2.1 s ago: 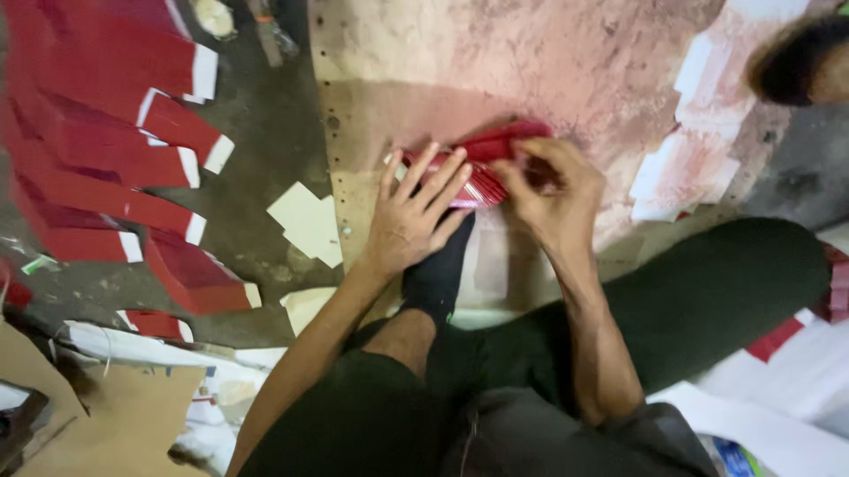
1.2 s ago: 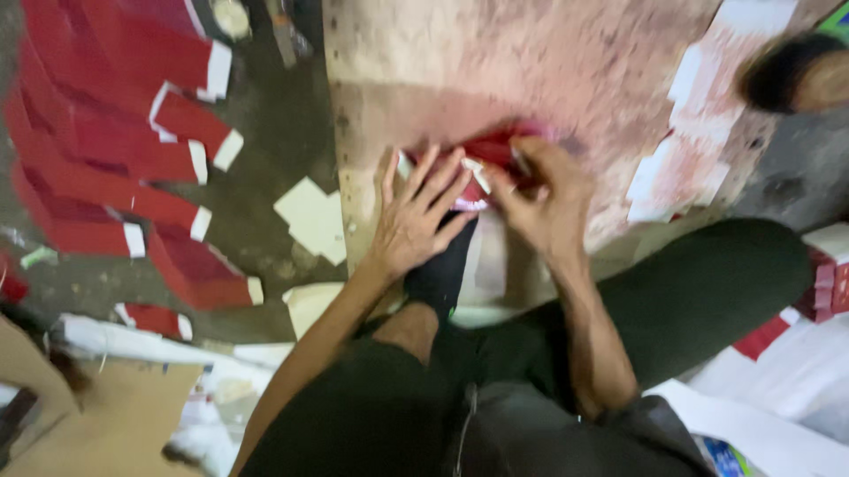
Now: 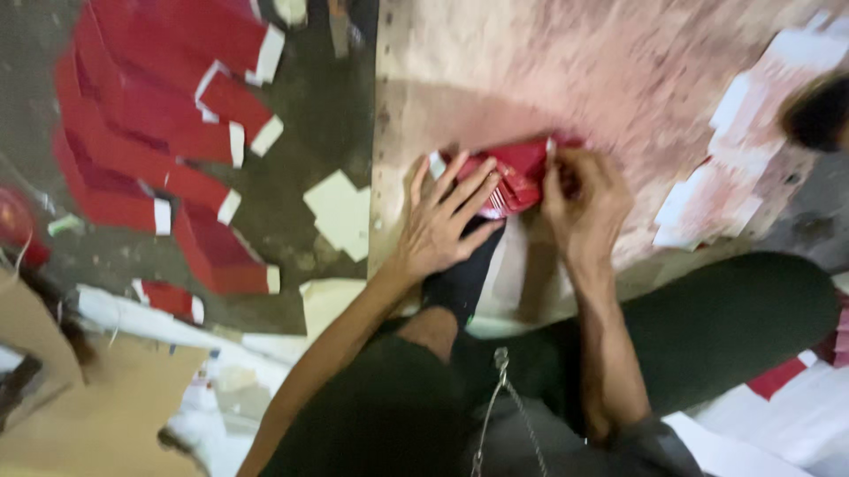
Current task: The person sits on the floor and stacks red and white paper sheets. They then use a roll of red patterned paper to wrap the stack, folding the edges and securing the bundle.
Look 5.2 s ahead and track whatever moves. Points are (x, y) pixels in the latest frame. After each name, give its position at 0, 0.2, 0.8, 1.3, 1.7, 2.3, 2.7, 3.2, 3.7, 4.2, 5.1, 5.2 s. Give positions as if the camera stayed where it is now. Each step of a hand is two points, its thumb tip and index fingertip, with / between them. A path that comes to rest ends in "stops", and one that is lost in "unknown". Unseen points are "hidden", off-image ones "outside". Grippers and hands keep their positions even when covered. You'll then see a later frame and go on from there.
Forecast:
left hand: (495, 221)/(493, 171) (492, 224)/(490, 174) (497, 226)/(490, 179) (493, 223)/(486, 174) (492, 222)/(483, 172) (491, 217)/(476, 163) (483, 218)/(474, 171) (479, 211)/(473, 165) (473, 209)/(467, 166) (473, 218)/(466, 174) (483, 218)/(481, 172) (483, 219)/(478, 175)
right hand: (539, 165)/(550, 146) (537, 169)/(548, 153) (519, 179)/(541, 160) (519, 172)/(534, 150) (521, 172)/(535, 149) (520, 162)/(533, 143) (518, 170)/(532, 153) (514, 161)/(531, 115) (581, 127)/(605, 96) (647, 133)/(675, 107) (546, 165)/(567, 141) (503, 178)/(527, 151)

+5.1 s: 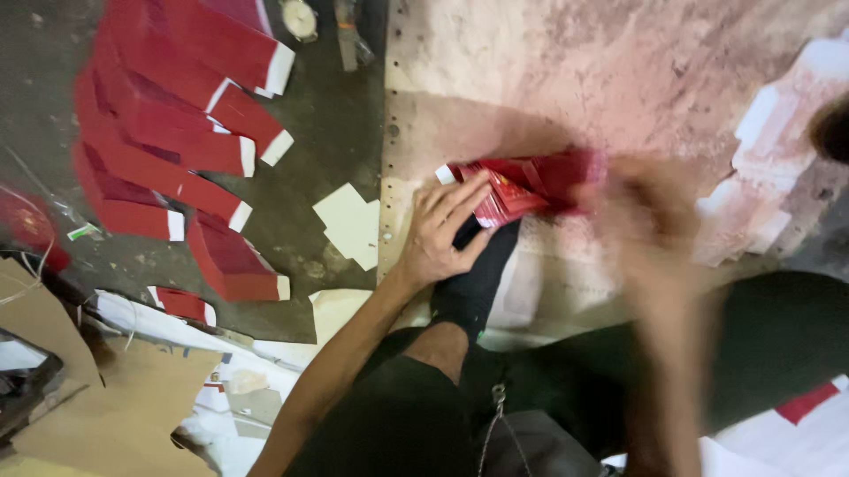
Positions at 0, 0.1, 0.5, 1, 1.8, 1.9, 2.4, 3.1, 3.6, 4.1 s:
stack of red and white paper sheets: (524, 183) (522, 183) (513, 175) (515, 184) (513, 164) (520, 180) (512, 174) (513, 173) (512, 173) (524, 168)
left hand: (489, 227)/(486, 182) (489, 229)/(483, 185) (483, 226)/(480, 183) (483, 224)/(475, 178) (485, 225)/(473, 179) (493, 226)/(469, 173) (485, 216)/(470, 173) (485, 223)/(467, 180) (481, 217)/(468, 178) (487, 200)/(495, 165)
right hand: (551, 175)/(573, 150) (507, 189)/(532, 161) (534, 166)/(538, 155) (522, 174)/(527, 159) (489, 198)/(524, 158) (497, 189)/(504, 180) (523, 159)/(529, 144) (516, 166)/(527, 146) (506, 170)/(516, 153) (506, 196)/(517, 167)

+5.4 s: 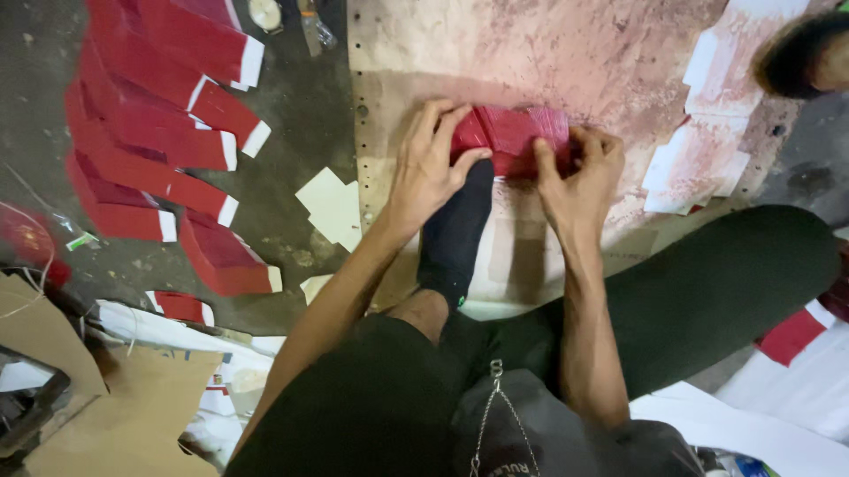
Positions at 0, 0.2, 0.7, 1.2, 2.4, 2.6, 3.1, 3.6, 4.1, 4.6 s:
stack of red and white paper sheets: (507, 140) (502, 155) (481, 174) (504, 184) (506, 170) (497, 159) (497, 143) (522, 178) (472, 126) (489, 104)
left hand: (480, 148)/(461, 104) (464, 158)/(450, 96) (499, 180)/(507, 171) (508, 196)/(516, 181) (490, 161)/(486, 133) (485, 137)/(489, 119) (483, 167)/(485, 135) (520, 194)/(516, 162) (487, 110)/(473, 97) (480, 103)/(465, 98)
right hand: (549, 142)/(576, 132) (534, 147)/(548, 140) (519, 168)/(517, 145) (549, 156)/(540, 146) (466, 233)/(533, 148) (491, 170)/(538, 100) (508, 175)/(543, 102) (625, 122)/(564, 152) (501, 24)/(497, 22) (484, 126)/(530, 58)

